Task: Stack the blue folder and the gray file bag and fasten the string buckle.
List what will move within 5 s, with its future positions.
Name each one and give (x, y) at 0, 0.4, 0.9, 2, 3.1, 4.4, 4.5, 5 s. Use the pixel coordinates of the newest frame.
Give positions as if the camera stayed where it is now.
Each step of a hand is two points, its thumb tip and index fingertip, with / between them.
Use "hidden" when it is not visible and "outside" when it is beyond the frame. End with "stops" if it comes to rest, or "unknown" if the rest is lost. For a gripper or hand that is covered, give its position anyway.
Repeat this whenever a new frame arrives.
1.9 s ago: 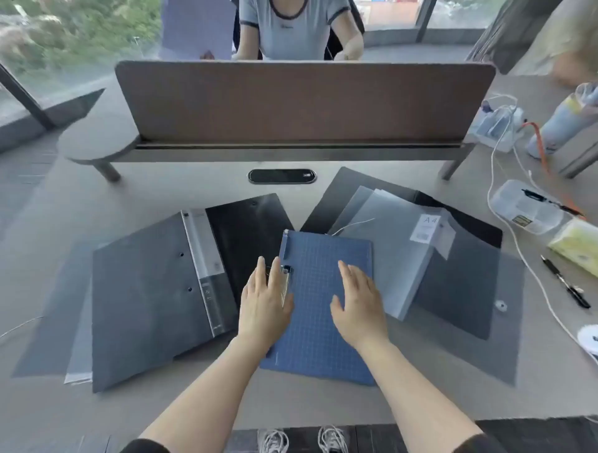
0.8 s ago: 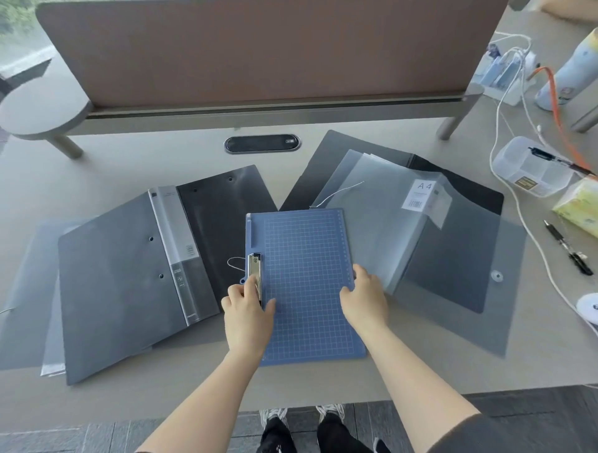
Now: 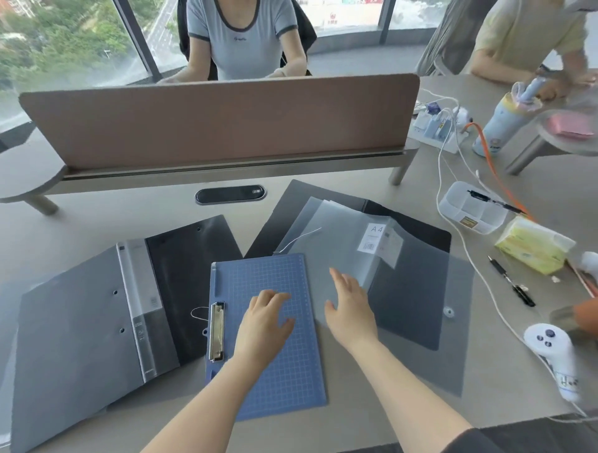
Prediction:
translucent gray file bag: (374, 276) (374, 276) (374, 276) (370, 273) (412, 253) (273, 308) (270, 315) (267, 329)
left hand: (292, 313)/(287, 293) (339, 333)/(340, 287) (344, 335)/(350, 287) (342, 329)/(346, 291) (390, 247)/(387, 244) (229, 283)/(231, 280) (226, 291)/(227, 290) (225, 309)/(223, 315)
right hand: (330, 297)/(334, 266) (371, 275)/(386, 247) (402, 249)/(406, 231) (398, 226)/(393, 217) (413, 166)/(414, 174) (324, 281)/(316, 287) (321, 291)/(312, 299) (327, 325)/(331, 333)

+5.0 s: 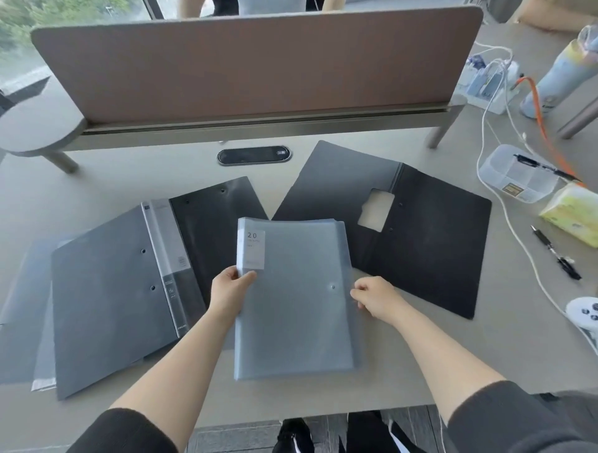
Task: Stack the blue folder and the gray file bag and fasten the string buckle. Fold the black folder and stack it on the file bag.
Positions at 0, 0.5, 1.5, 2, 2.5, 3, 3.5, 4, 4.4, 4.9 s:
black folder with spine cutout: (392, 224) (392, 224) (392, 224) (392, 224) (392, 224) (392, 224) (392, 224) (392, 224) (384, 227) (399, 236)
left hand: (253, 277)/(250, 283) (290, 290)/(288, 263) (317, 313)/(318, 274) (318, 312)/(318, 272) (318, 312)/(318, 272) (335, 297)/(330, 267) (373, 267)/(374, 229) (375, 273)/(375, 233) (376, 273)/(379, 231) (379, 277)/(386, 230)
right hand: (357, 295)/(363, 303) (365, 299)/(376, 308) (330, 289)/(325, 292) (355, 282)/(355, 294) (333, 272)/(337, 275) (382, 260)/(376, 260) (423, 221)/(427, 199) (420, 194)/(422, 172) (413, 184)/(414, 163) (441, 173)/(436, 173)

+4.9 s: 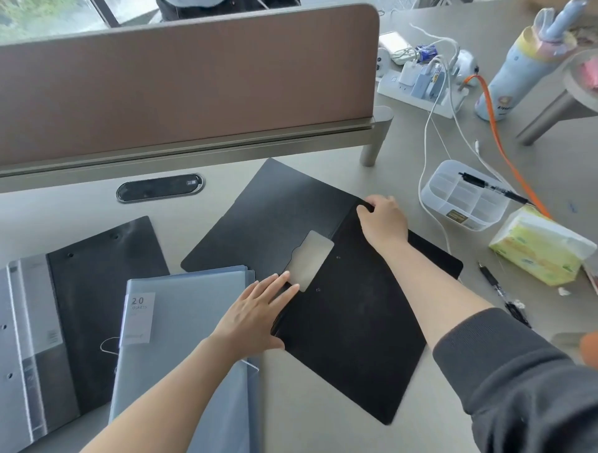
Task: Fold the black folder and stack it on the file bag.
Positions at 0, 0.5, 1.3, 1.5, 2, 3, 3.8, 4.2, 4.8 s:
black folder with spine cutout: (322, 280) (339, 294) (300, 287) (261, 299) (173, 291) (165, 381) (171, 378) (211, 363) (227, 350)
left hand: (290, 339)/(299, 280) (318, 309)/(289, 258) (256, 308)/(269, 298) (220, 314)/(231, 312) (116, 337)/(124, 318) (105, 404)/(103, 394) (112, 404)/(116, 379) (162, 376)/(158, 357) (154, 381)/(161, 378)
right hand: (365, 205)/(365, 201) (397, 202)/(391, 211) (326, 157)/(319, 170) (230, 165)/(212, 158) (253, 259)/(280, 227) (223, 348)/(231, 335) (246, 348)/(244, 352) (286, 346)/(280, 345) (279, 320)/(283, 302)

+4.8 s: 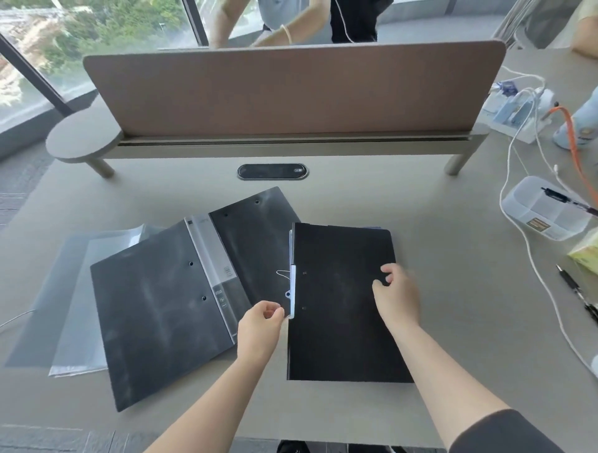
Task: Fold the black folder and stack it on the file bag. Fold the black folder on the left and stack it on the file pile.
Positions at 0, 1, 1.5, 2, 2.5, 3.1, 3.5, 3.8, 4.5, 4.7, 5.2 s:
black folder with gray spine: (213, 280) (201, 279) (180, 272) (185, 266) (184, 264) (174, 267) (177, 267) (177, 267) (179, 263) (178, 264) (169, 263)
left hand: (279, 312)/(283, 311) (231, 337)/(237, 340) (194, 330)/(200, 334) (196, 321)/(193, 335) (186, 319)/(182, 333) (161, 319)/(160, 333) (174, 331)/(159, 297) (181, 331)/(169, 285) (174, 336)/(170, 293) (168, 337)/(169, 295) (174, 331)/(156, 295)
right hand: (379, 282)/(381, 269) (265, 300)/(260, 291) (264, 291)/(260, 286) (265, 287)/(270, 292) (283, 288)/(283, 294) (278, 274)/(281, 271) (269, 263)/(271, 245) (246, 233)/(245, 216) (199, 217)/(198, 195) (196, 215)/(197, 195) (186, 193)/(191, 191)

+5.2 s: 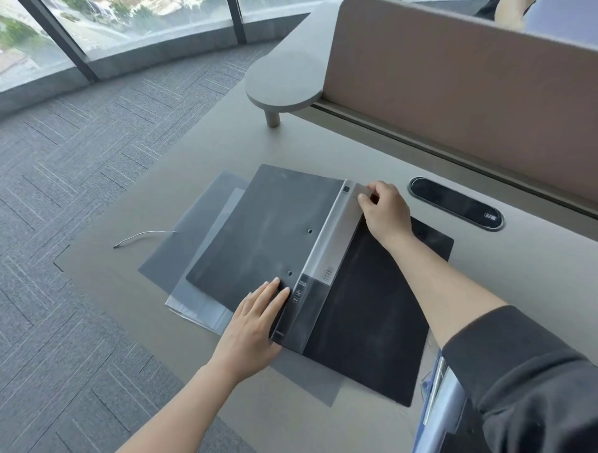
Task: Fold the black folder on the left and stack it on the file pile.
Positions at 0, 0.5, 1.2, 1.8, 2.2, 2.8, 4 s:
black folder with gray spine: (318, 269) (321, 290) (315, 319) (389, 285) (543, 393) outside outside
left hand: (288, 338)/(286, 288) (318, 300)/(291, 247) (278, 283)/(279, 276) (279, 223)/(287, 231) (442, 297)/(446, 300) (491, 399)/(486, 417) (473, 397)/(448, 362)
right hand: (364, 193)/(365, 190) (373, 189)/(371, 196) (362, 173)/(367, 161) (475, 291)/(459, 284) outside outside outside

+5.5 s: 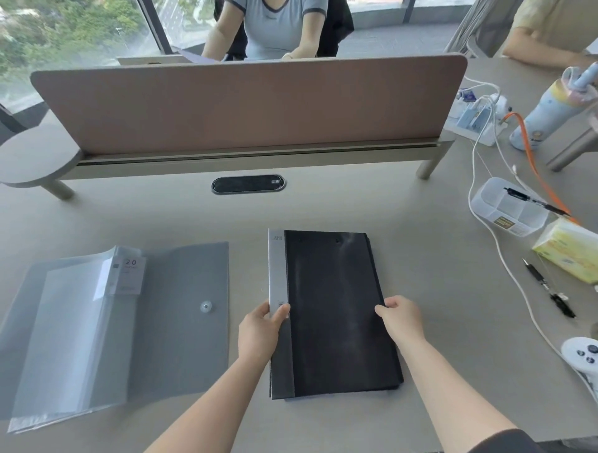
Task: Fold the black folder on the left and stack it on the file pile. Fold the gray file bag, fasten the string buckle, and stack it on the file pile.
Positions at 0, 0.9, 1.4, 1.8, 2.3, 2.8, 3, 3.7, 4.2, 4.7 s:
black folder with gray spine: (332, 313) (337, 313) (80, 291) stops
translucent gray file bag: (112, 332) (112, 332) (112, 332) (112, 332) (112, 332) (112, 332) (112, 332) (119, 332) (88, 336) (36, 323)
left hand: (285, 304)/(279, 317) (278, 301)/(283, 299) (236, 312)/(236, 306) (151, 365)/(145, 347) (96, 412)/(84, 362) (78, 410)/(84, 354) (77, 414)/(84, 359) (71, 411)/(80, 362) (89, 416)/(73, 355) (51, 304)/(38, 286)
right hand: (380, 308)/(384, 304) (379, 297)/(384, 295) (338, 265)/(332, 259) (235, 296)/(220, 264) (177, 322)/(167, 293) (127, 283)/(128, 249) (116, 270)/(124, 239) (117, 263)/(129, 241) (87, 243)/(84, 249) (6, 240)/(1, 246)

